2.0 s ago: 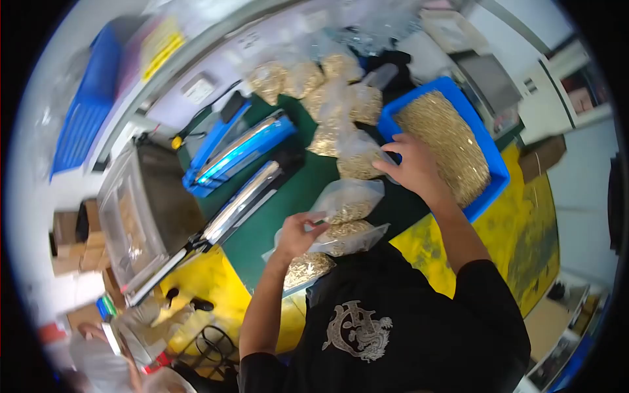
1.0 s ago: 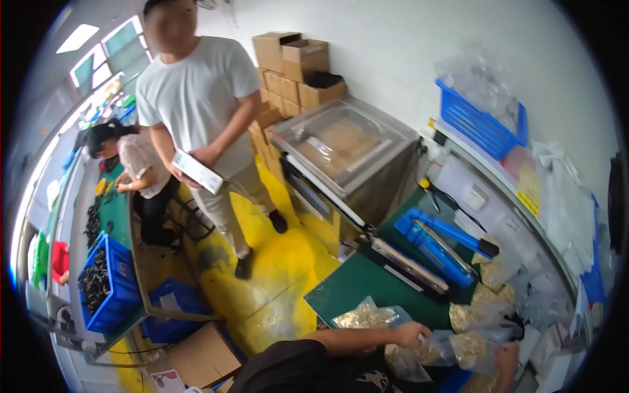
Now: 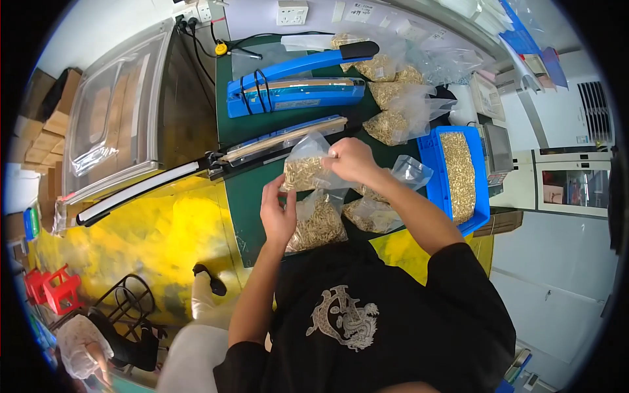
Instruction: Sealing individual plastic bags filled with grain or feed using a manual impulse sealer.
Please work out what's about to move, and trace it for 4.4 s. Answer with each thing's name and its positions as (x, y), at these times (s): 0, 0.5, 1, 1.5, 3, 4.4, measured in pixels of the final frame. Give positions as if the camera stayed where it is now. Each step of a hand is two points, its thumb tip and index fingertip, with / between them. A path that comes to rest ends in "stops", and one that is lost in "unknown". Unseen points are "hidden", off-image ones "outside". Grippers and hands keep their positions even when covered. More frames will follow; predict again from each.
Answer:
clear plastic bag of golden grain: (310, 169) (310, 164) (312, 171) (317, 178) (299, 185) (290, 175)
left hand: (292, 190)/(283, 175) (310, 175)/(303, 160) (300, 164)/(293, 154) (305, 171)/(303, 157) (275, 168)/(274, 164) (239, 179)/(246, 182)
right hand: (323, 161)/(337, 162) (319, 166)/(338, 174) (315, 153)/(304, 147) (318, 159)/(321, 156) (285, 172)/(289, 165) (323, 175)/(314, 154)

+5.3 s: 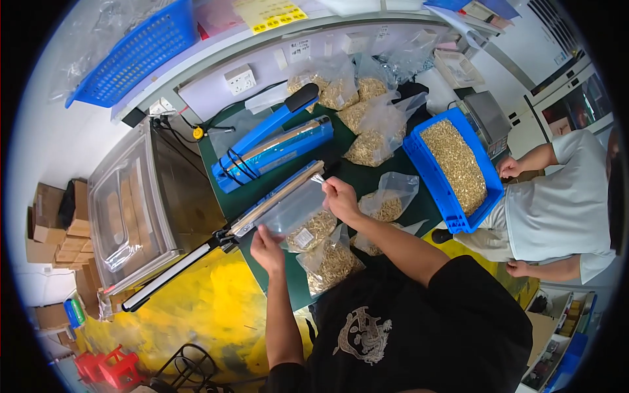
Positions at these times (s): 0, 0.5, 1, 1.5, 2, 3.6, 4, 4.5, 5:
clear plastic bag of golden grain: (305, 220) (299, 213) (296, 216) (296, 215) (297, 216) (304, 210) (313, 211) (345, 168) (345, 168)
black impulse sealer lever arm: (169, 274) (169, 274) (169, 274) (169, 274) (169, 274) (283, 158) (295, 170) (321, 160) (310, 169)
left hand: (261, 225)/(273, 234) (255, 214)/(268, 221) (255, 215)/(268, 225) (252, 216)/(264, 226) (253, 216)/(264, 227) (271, 151)/(258, 159) (324, 139)/(311, 153) (318, 143)/(313, 152) (324, 140)/(315, 149)
right hand: (323, 185)/(324, 192) (314, 177)/(315, 184) (314, 178)/(314, 185) (312, 180)/(314, 190) (313, 179)/(316, 190) (309, 182)/(311, 194) (307, 191)/(308, 199) (310, 188)/(319, 177) (304, 211)/(311, 201)

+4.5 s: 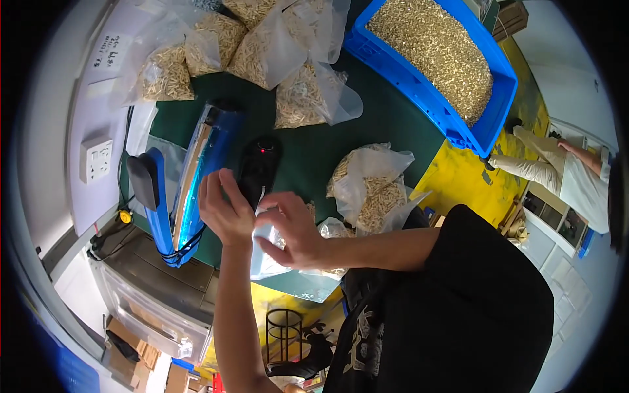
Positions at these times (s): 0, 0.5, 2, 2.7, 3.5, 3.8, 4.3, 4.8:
clear plastic bag of golden grain: (272, 248) (272, 248) (277, 217) (276, 208) (285, 215) (286, 217) (280, 264) (277, 224)
black impulse sealer lever arm: (246, 204) (243, 213) (222, 343) stops
left hand: (224, 172)/(229, 180) (229, 162)/(229, 173) (255, 331)/(254, 326) (233, 245)/(231, 246) (244, 246)/(249, 248) (247, 245)/(250, 247) (258, 269)/(249, 269) (253, 261)/(253, 257)
right hand: (262, 237)/(261, 225) (276, 282)/(275, 278) (261, 208)/(230, 197) (217, 216)/(198, 208) (231, 209)/(228, 207) (232, 216)/(230, 215) (258, 274)/(256, 276) (269, 213)/(261, 206)

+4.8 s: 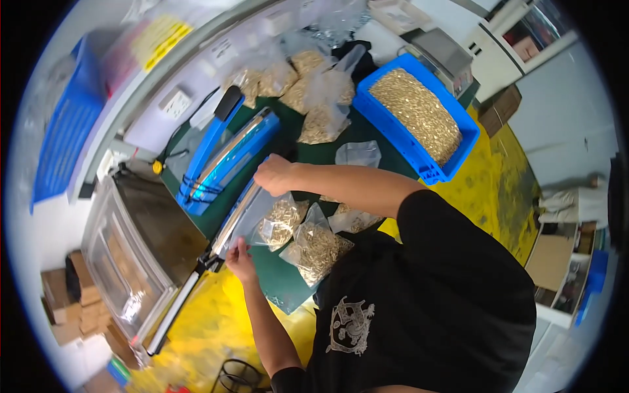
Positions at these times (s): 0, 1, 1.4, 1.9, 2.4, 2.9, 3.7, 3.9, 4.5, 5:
clear plastic bag of golden grain: (274, 219) (347, 146) stops
clear plastic bag of golden grain: (322, 124) (322, 124) (322, 124) (321, 121) (314, 127) (283, 206) (285, 215) (285, 214) (291, 222) (269, 195)
left hand: (243, 239)/(244, 239) (325, 171)/(323, 162) (306, 200)/(301, 186) (288, 261)/(284, 256) (279, 272)/(275, 268) (288, 235)/(266, 226) (276, 225)/(268, 219) (277, 223)/(269, 217) (271, 223)/(268, 220) (268, 224)/(263, 220)
right hand: (274, 191)/(271, 185) (378, 130)/(381, 131) (313, 104)/(329, 100) (317, 101)/(331, 104) (314, 99)/(335, 107) (281, 212)/(300, 208) (290, 208)/(274, 211) (285, 209)/(279, 209) (270, 219)/(270, 215) (266, 224)/(266, 220)

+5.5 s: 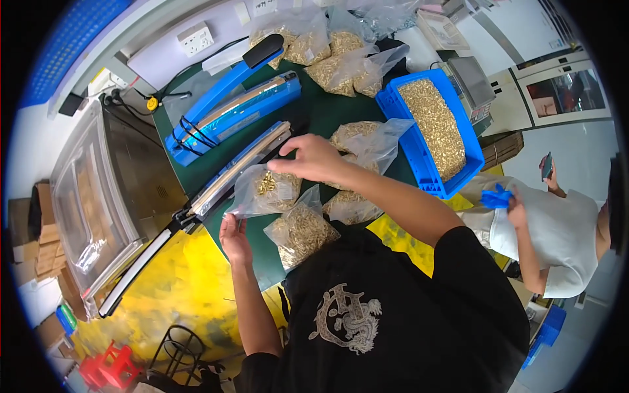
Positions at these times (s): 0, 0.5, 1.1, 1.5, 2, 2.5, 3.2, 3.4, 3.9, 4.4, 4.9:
clear plastic bag of golden grain: (268, 190) (274, 191) (263, 197) (262, 192) (256, 186) (278, 166) (270, 176) (267, 179) (261, 187) stops
left hand: (229, 215)/(234, 211) (234, 212)/(242, 209) (218, 219)/(224, 217) (216, 213)/(223, 215) (206, 205)/(216, 196) (218, 203)/(224, 200) (213, 166)/(214, 167) (212, 162)/(212, 164) (227, 193)/(218, 189) (219, 189)/(230, 198) (219, 189)/(229, 200)
right hand: (275, 166)/(288, 155) (310, 159)/(305, 158) (296, 186)/(277, 167) (279, 185)/(274, 178) (253, 189)/(250, 175) (270, 159)/(274, 161) (276, 134)/(276, 140) (277, 129)/(276, 135) (288, 154)/(288, 154) (281, 140)/(282, 145) (285, 143)/(287, 147)

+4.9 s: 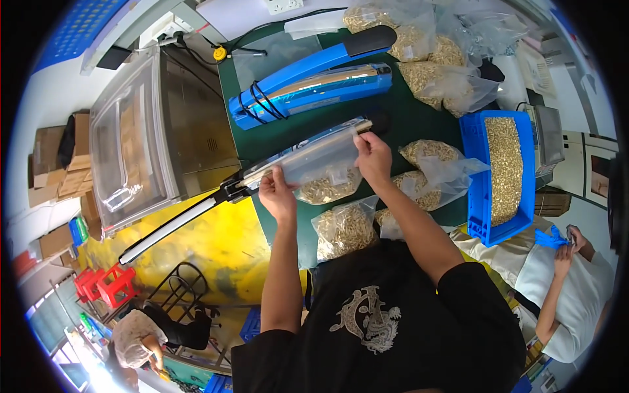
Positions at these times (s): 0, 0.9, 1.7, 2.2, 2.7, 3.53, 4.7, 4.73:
black impulse sealer lever arm: (168, 227) (168, 227) (168, 227) (168, 227) (165, 232) (347, 128) (346, 128) (339, 131)
left hand: (277, 167)/(284, 180) (272, 166)/(282, 178) (269, 166)/(285, 176) (237, 195)/(254, 197) (120, 283)/(126, 253) (381, 99)/(363, 107) (384, 108)/(371, 109) (388, 113)/(374, 110)
right hand: (357, 138)/(358, 143) (352, 140)/(353, 150) (351, 142)/(351, 151) (349, 143)/(348, 151) (343, 143)/(342, 151) (339, 144)/(338, 154) (333, 170)/(354, 155) (335, 173)/(357, 155)

